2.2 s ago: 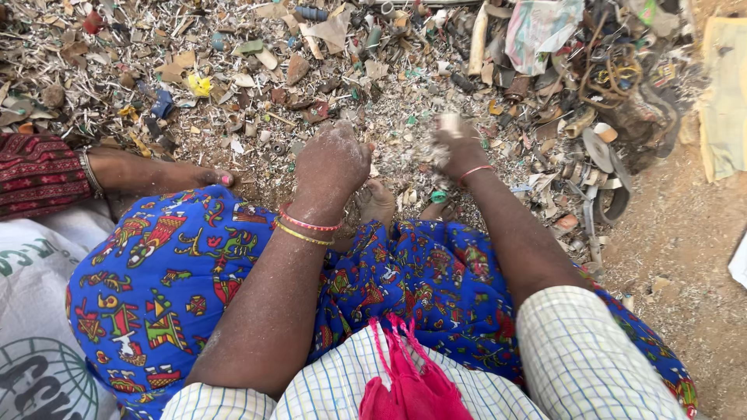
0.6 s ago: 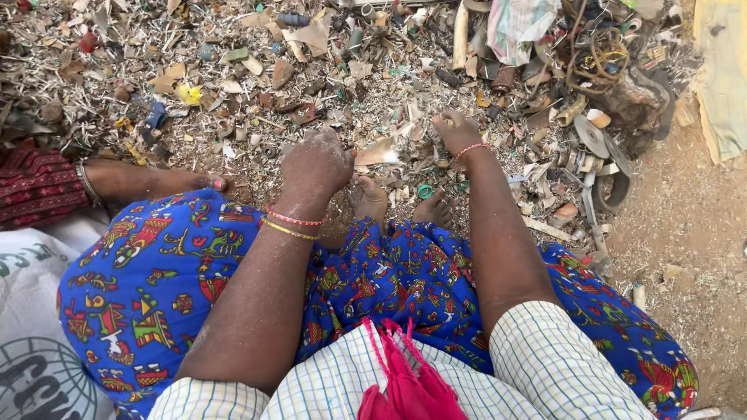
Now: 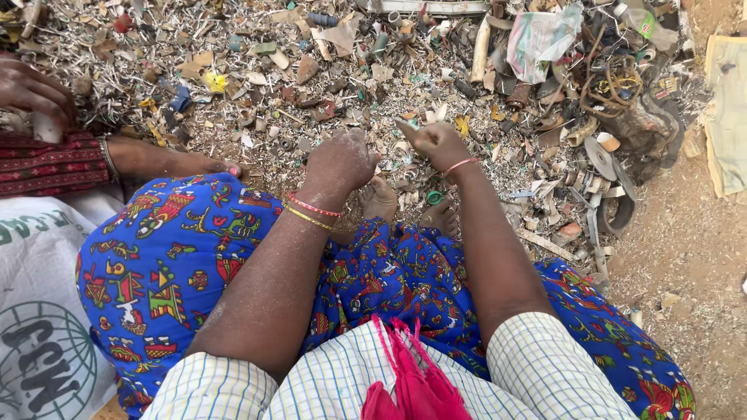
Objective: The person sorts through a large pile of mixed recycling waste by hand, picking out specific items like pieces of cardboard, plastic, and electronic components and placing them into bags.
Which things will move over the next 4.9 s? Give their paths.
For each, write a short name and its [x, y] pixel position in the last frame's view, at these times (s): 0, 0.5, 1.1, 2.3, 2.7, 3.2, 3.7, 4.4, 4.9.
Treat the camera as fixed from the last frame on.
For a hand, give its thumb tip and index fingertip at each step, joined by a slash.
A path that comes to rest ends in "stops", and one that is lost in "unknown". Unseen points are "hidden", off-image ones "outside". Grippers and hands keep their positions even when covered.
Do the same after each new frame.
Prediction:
tan cardboard-like piece: [386, 137] [373, 117] [376, 116] [379, 116] [378, 118] hidden hidden hidden hidden
green bottle cap: [434, 197] [429, 198] [393, 139] stops
left hand: [377, 155]/[354, 148] [384, 118]/[376, 120] [382, 119]/[377, 120] [387, 118]/[379, 118] [383, 121]/[375, 123] [377, 149]/[370, 150] [369, 159]/[364, 152] [368, 152]/[367, 146] [371, 159]/[364, 151]
right hand: [414, 154]/[417, 139] [431, 191]/[471, 134] [468, 138]/[476, 121] [414, 122]/[431, 98] [422, 130]/[421, 123] [420, 74]/[429, 50] [370, 115]/[382, 96] [457, 137]/[454, 125] [408, 147]/[438, 124]

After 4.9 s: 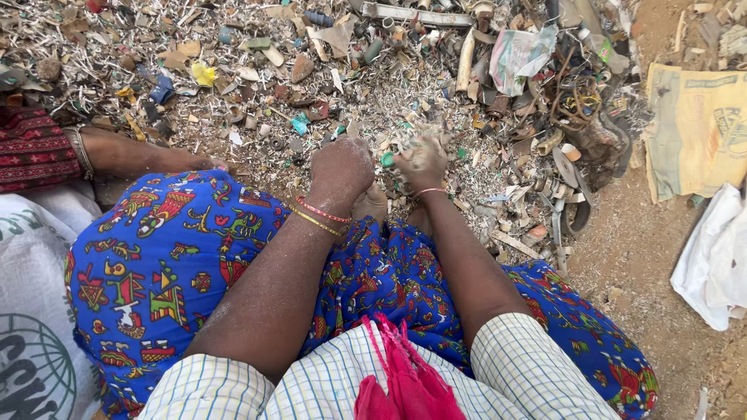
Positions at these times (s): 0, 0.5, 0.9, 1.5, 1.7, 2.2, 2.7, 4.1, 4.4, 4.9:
left hand: [362, 167]/[354, 159] [360, 166]/[354, 156] [361, 164]/[355, 156] [363, 162]/[356, 156] [359, 164]/[353, 156] [346, 147]/[333, 135] [342, 148]/[334, 141] [350, 151]/[344, 145] [354, 155]/[347, 145] [353, 148]/[348, 147]
right hand: [395, 156]/[422, 135] [432, 161]/[442, 142] [436, 158]/[440, 140] [389, 202]/[414, 150] [408, 178]/[418, 151] [387, 168]/[367, 154] [423, 161]/[408, 151] [420, 170]/[411, 166] [393, 181]/[375, 170] [424, 178]/[420, 161]

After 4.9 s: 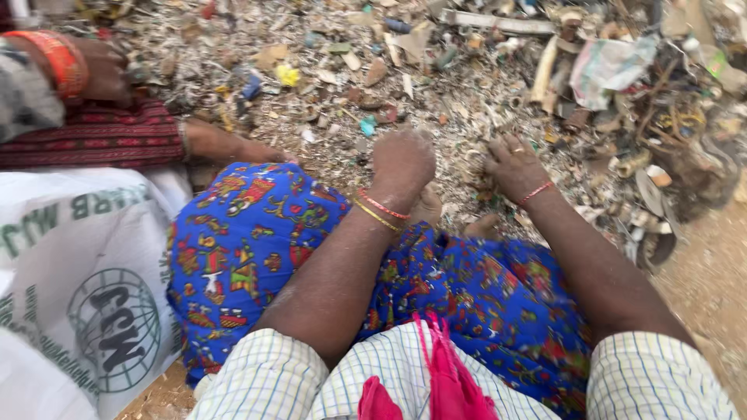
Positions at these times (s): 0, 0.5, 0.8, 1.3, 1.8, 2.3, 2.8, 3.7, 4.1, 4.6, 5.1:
handful of small mixed scraps: hidden hidden hidden hidden [475, 141] [505, 159] [740, 258] outside hidden hidden hidden
left hand: [422, 148]/[416, 147] [427, 154]/[424, 150] [431, 144]/[428, 139] [432, 146]/[425, 136] [431, 145]/[424, 140] [422, 149]/[419, 147] [424, 151]/[406, 140] [389, 150]/[376, 147] [440, 159]/[420, 129] [481, 163]/[482, 154] [466, 168]/[463, 164]
right hand: [489, 184]/[487, 166] [493, 190]/[488, 184] [474, 230]/[471, 224] [537, 142]/[542, 141] [476, 175]/[488, 129] [502, 182]/[500, 158] [726, 272]/[741, 242] outside [662, 416]/[681, 410] [617, 189]/[621, 167] [528, 91]/[543, 71]

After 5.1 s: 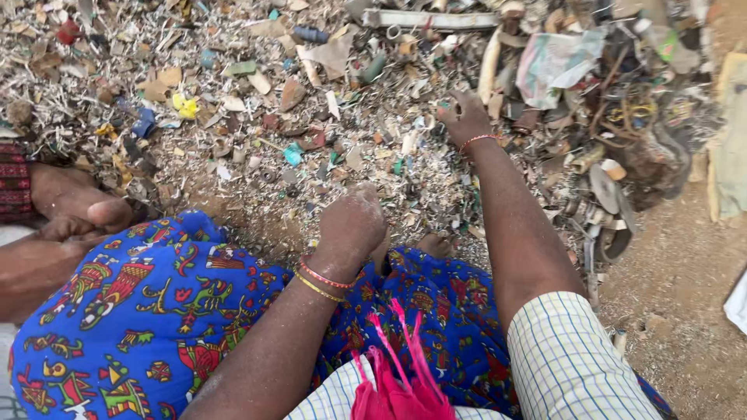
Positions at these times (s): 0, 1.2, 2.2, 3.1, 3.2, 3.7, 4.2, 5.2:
left hand: [370, 204]/[368, 199] [376, 212]/[374, 205] [371, 215]/[368, 201] [384, 218]/[376, 211] [384, 218]/[375, 209] [370, 218]/[368, 215] [376, 205]/[373, 197] [340, 162]/[348, 178]
right hand: [438, 109]/[452, 88] [418, 200]/[430, 169] [478, 187]/[493, 190] [431, 127]/[454, 118] [406, 125]/[433, 111] [411, 152]/[419, 151] [395, 187]/[399, 176] [469, 207]/[475, 203]

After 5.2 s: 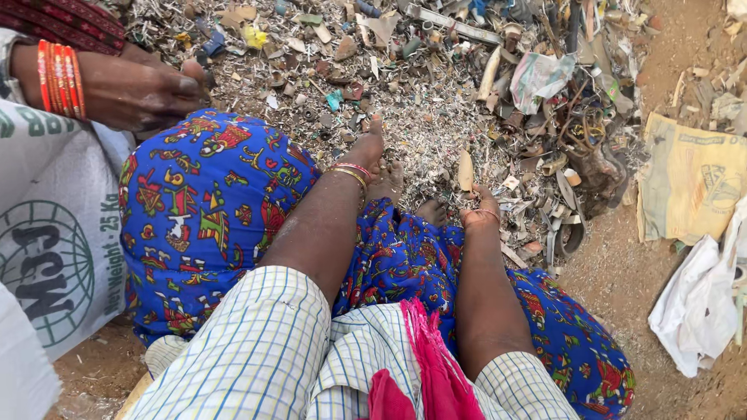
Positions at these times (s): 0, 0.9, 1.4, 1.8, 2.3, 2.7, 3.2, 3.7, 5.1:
tan cardboard-like piece: [466, 170] [704, 156] outside outside outside outside outside outside [386, 164]
left hand: [376, 118]/[374, 141] [370, 103]/[366, 132] [355, 172]/[341, 157] [369, 180]/[349, 159] [372, 179]/[359, 155] [364, 168]/[351, 146] [366, 167]/[353, 145] [361, 162]/[347, 141] [391, 114]/[408, 131]
right hand: [475, 181]/[479, 181] [712, 174]/[717, 181] [657, 405]/[655, 405] outside outside outside outside outside [387, 150]/[413, 102]

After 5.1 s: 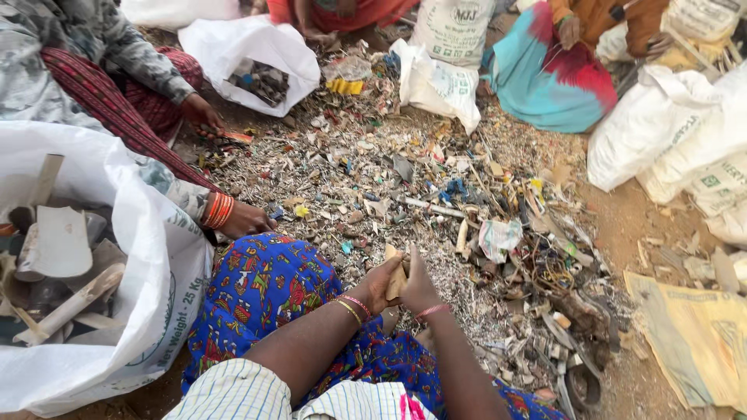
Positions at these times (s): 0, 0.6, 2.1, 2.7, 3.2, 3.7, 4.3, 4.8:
tan cardboard-like piece: [396, 278] [386, 239] [384, 207] [423, 255] [416, 238] stops
left hand: [400, 251]/[413, 263] [402, 245]/[407, 246] [395, 216]/[398, 229] [431, 264]/[435, 274] [419, 239]/[425, 243] stops
right hand: [397, 271]/[411, 243] [404, 265]/[406, 238] [448, 285]/[450, 284] [446, 271]/[450, 268] [465, 334]/[492, 312] [428, 301]/[426, 288] [474, 300]/[476, 290] [482, 324]/[489, 330]

